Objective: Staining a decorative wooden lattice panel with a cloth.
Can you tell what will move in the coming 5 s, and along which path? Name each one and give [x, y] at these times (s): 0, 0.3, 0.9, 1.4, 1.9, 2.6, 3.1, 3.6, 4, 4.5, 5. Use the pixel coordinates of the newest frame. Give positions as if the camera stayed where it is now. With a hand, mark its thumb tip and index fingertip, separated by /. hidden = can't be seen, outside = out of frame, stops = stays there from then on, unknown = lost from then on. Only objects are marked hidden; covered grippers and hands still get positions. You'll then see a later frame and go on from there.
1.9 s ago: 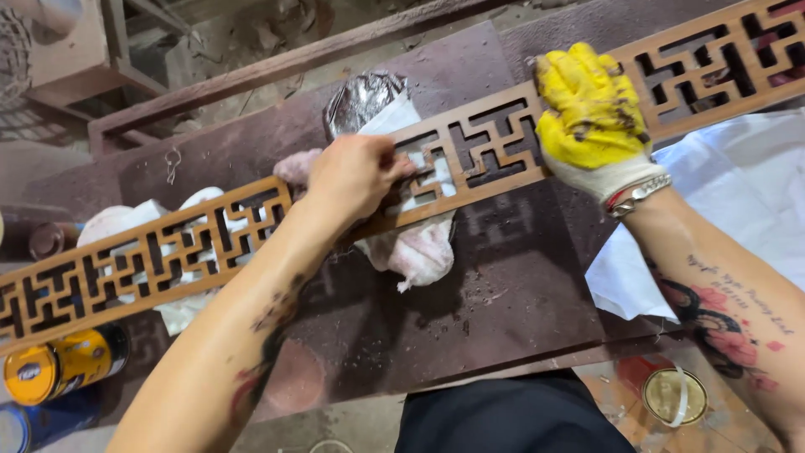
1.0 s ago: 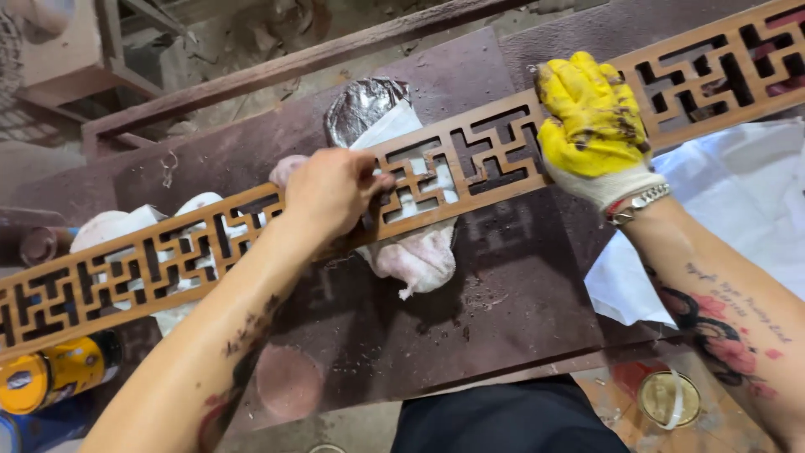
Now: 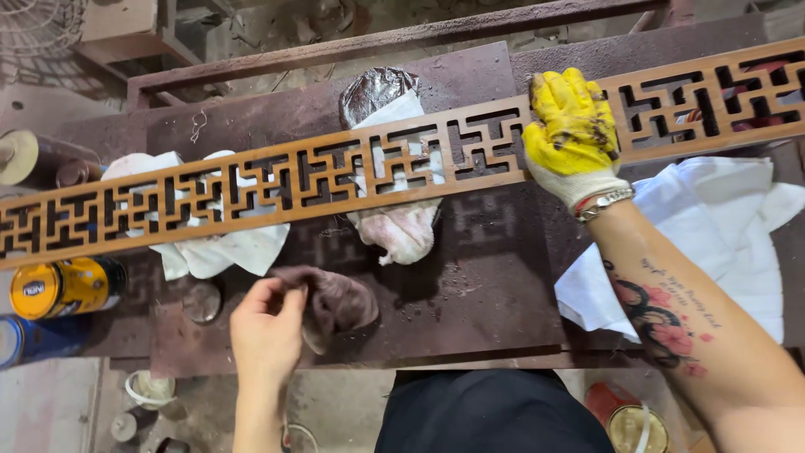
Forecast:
stained mauve cloth: [332, 302] [350, 324] [425, 282] [423, 295] [427, 284] [385, 307] [374, 294] [345, 302] [204, 348] [125, 346] [350, 256]
left hand: [296, 292]/[298, 286] [315, 297]/[332, 306] [404, 267]/[407, 255] [396, 284]/[421, 299] [440, 322]/[432, 276] [324, 352]/[277, 323] [454, 301]/[422, 294] [301, 314]/[303, 305] [128, 315]/[149, 321] outside/[28, 305] [348, 260]/[352, 268]
right hand: [537, 126]/[537, 78] [533, 127]/[534, 78] [538, 133]/[537, 85] [537, 133]/[535, 84] [542, 129]/[535, 81] [542, 121]/[530, 79] [544, 116]/[534, 75] [545, 119]/[530, 75] [534, 112]/[519, 71] [530, 112]/[521, 69] [541, 128]/[536, 82]

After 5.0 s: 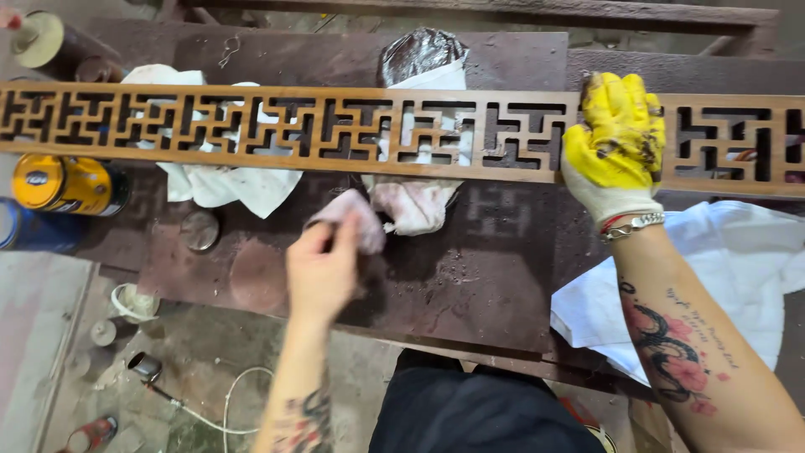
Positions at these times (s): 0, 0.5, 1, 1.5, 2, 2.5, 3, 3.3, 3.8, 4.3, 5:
stained mauve cloth: [352, 220] [392, 180] [439, 183] [442, 177] [441, 160] [438, 174] [442, 175] [444, 183] [441, 159] [440, 180] [436, 179]
left hand: [349, 224]/[351, 233] [410, 194]/[414, 184] [462, 195]/[447, 200] [470, 185]/[457, 194] [468, 175]/[460, 183] [464, 191]/[452, 195] [467, 189]/[456, 192] [471, 194]/[461, 198] [467, 181]/[459, 183] [469, 194]/[458, 196] [464, 185]/[456, 189]

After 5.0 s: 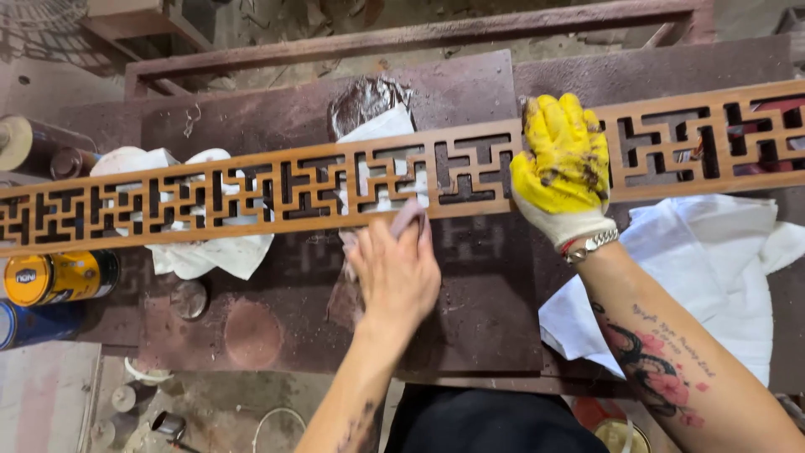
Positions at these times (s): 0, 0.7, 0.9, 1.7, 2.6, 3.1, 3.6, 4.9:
stained mauve cloth: [405, 218] [389, 182] [399, 170] [406, 177] [408, 173] [408, 181] [395, 163] [378, 160]
left hand: [428, 225]/[425, 226] [427, 192]/[406, 208] [433, 186]/[411, 200] [433, 184]/[422, 200] [428, 185]/[423, 200] [431, 190]/[424, 202] [420, 182]/[409, 185] [403, 176]/[396, 183]

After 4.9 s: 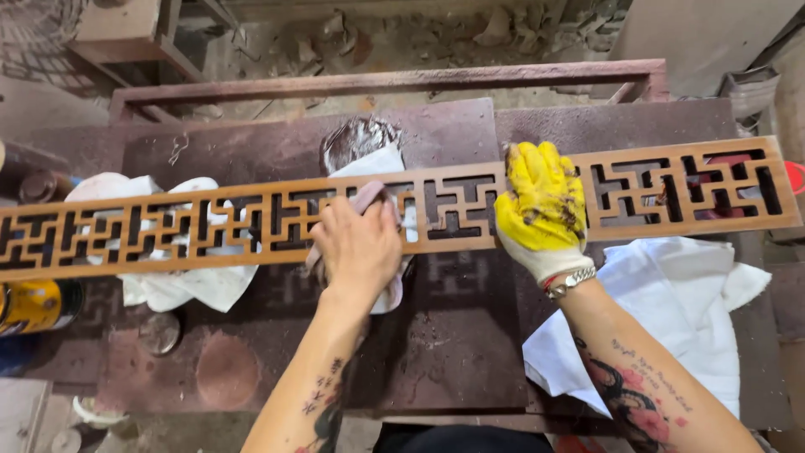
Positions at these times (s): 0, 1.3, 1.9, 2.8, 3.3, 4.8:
stained mauve cloth: [366, 196] [375, 252] [304, 308] [452, 236] [432, 238] [441, 238]
left hand: [390, 213]/[382, 219] [386, 260]/[391, 268] [260, 262]/[259, 269] [447, 236]/[428, 230] [446, 239]/[415, 231] [455, 234]/[446, 249]
right hand: [506, 196]/[510, 146] [503, 192]/[508, 144] [505, 197]/[504, 151] [559, 158]/[583, 124] [556, 161]/[576, 124] [556, 153]/[571, 122]

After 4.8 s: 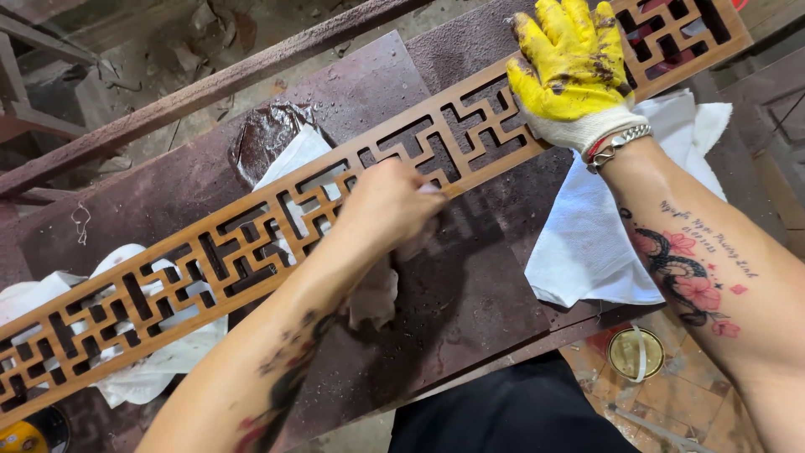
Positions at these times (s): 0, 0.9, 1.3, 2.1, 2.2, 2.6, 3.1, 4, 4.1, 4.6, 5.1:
stained mauve cloth: [421, 214] [443, 196] [428, 213] [406, 225] [402, 228] [399, 246] [401, 203] [391, 208] [412, 193] [395, 210] [408, 193]
left hand: [436, 203]/[431, 223] [437, 180]/[411, 195] [448, 202]/[397, 222] [430, 214]/[390, 230] [424, 215]/[379, 237] [418, 240]/[379, 256] [399, 181]/[380, 217] [392, 176]/[366, 203] [402, 171]/[380, 193] [388, 176]/[362, 200] [402, 160]/[369, 191]
right hand: [514, 62]/[518, 17] [516, 63]/[518, 19] [516, 70]/[520, 24] [523, 68]/[523, 28] [524, 69]/[523, 28] [522, 68]/[527, 27] [525, 72]/[530, 29] [517, 74]/[526, 26] [517, 74]/[524, 28] [524, 78]/[529, 33] [526, 77]/[534, 32]

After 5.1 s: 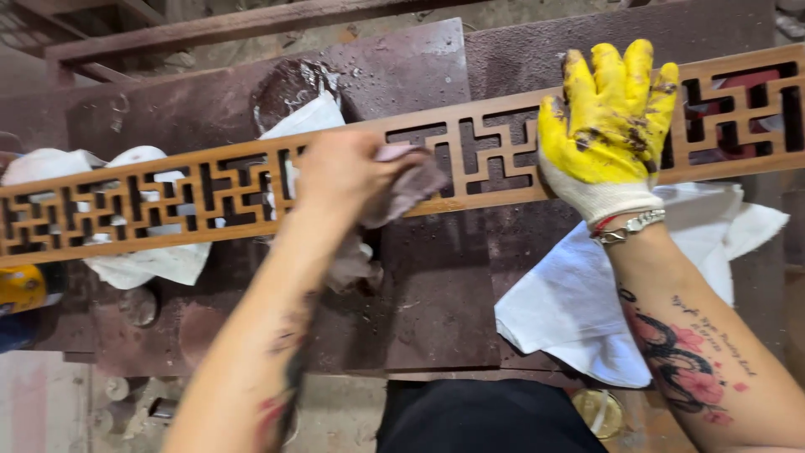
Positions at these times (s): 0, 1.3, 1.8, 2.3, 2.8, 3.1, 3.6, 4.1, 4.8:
stained mauve cloth: [405, 181] [398, 190] [413, 187] [404, 187] [385, 225] [399, 197] [409, 205] [407, 193] [404, 200]
left hand: [408, 149]/[370, 169] [389, 153]/[367, 181] [390, 161]/[384, 178] [397, 160]/[371, 184] [383, 203]/[363, 229] [394, 166]/[377, 208] [402, 176]/[393, 226] [397, 162]/[393, 201] [392, 176]/[395, 222]
right hand: [550, 104]/[573, 58] [563, 107]/[581, 64] [561, 109]/[579, 66] [565, 103]/[582, 61] [567, 104]/[584, 60] stops

